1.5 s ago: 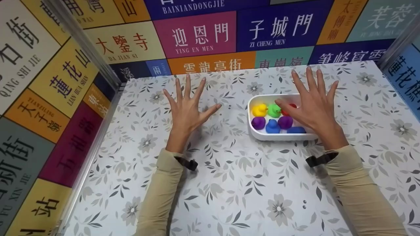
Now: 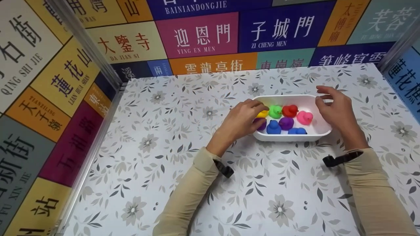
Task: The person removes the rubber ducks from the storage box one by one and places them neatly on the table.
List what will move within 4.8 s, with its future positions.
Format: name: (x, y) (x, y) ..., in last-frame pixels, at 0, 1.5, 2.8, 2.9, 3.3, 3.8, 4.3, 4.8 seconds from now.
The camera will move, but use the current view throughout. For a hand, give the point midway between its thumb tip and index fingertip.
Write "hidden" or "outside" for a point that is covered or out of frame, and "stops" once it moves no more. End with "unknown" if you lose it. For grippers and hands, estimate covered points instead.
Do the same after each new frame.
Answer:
purple rubber duck: (261, 125) (263, 124) (255, 105) (252, 104) (244, 102) (236, 104) (234, 110) (234, 110)
left hand: (270, 112) (264, 118) (263, 104) (261, 102) (254, 98) (244, 100) (242, 107) (241, 107)

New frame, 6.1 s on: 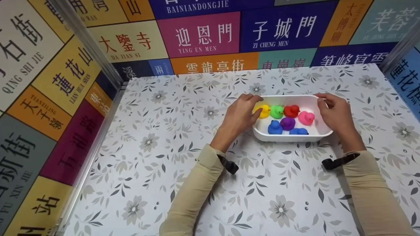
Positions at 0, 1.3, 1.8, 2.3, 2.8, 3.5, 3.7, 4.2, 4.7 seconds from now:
yellow rubber duck: (263, 111) hidden hidden hidden (268, 111) (248, 112) (239, 111) (221, 108) (220, 110)
left hand: (265, 103) (272, 105) (273, 106) (276, 107) (275, 108) (256, 108) (248, 109) (228, 105) (226, 105)

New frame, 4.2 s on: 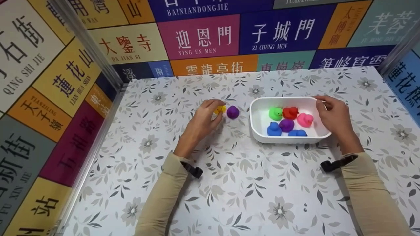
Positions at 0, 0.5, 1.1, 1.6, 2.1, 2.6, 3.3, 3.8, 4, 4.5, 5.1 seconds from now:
green rubber duck: (276, 113) (276, 113) (276, 113) (276, 113) (276, 113) (276, 113) (278, 115) (280, 114) (280, 114) (281, 114) (284, 118)
left hand: (228, 106) (226, 107) (227, 109) (230, 106) (245, 107) (266, 110) (286, 111) (286, 109) (284, 111) (287, 109) (290, 114)

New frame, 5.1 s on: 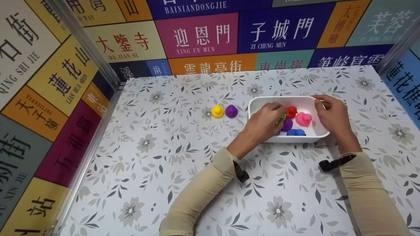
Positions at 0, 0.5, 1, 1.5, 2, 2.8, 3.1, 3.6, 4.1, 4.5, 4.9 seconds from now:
green rubber duck: (282, 117) (270, 116) (246, 111) (221, 107) (209, 106) (205, 112) stops
left hand: (288, 113) (278, 112) (254, 108) (230, 104) (217, 102) (212, 109) (212, 109) (213, 109) (223, 105) (240, 109) (255, 113)

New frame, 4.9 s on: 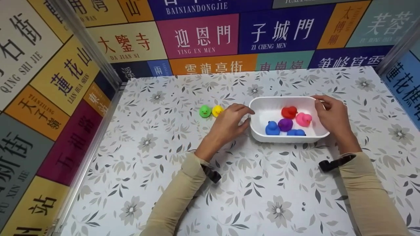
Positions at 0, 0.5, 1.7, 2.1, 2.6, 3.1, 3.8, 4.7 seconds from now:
blue rubber duck: (272, 128) (272, 128) (273, 129) (275, 129) (272, 125) (269, 118) (255, 114) (224, 107)
left hand: (255, 113) (274, 117) (278, 123) (280, 123) (280, 119) (278, 116) (263, 113) (231, 105)

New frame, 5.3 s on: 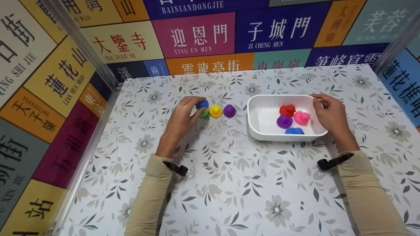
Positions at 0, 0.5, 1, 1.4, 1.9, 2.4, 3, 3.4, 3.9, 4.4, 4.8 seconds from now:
blue rubber duck: (202, 105) (192, 105) (189, 110) stops
left hand: (210, 101) (200, 101) (197, 105) (197, 105) (197, 105) (197, 105) (209, 101) (227, 104) (250, 109) (276, 115) (286, 117)

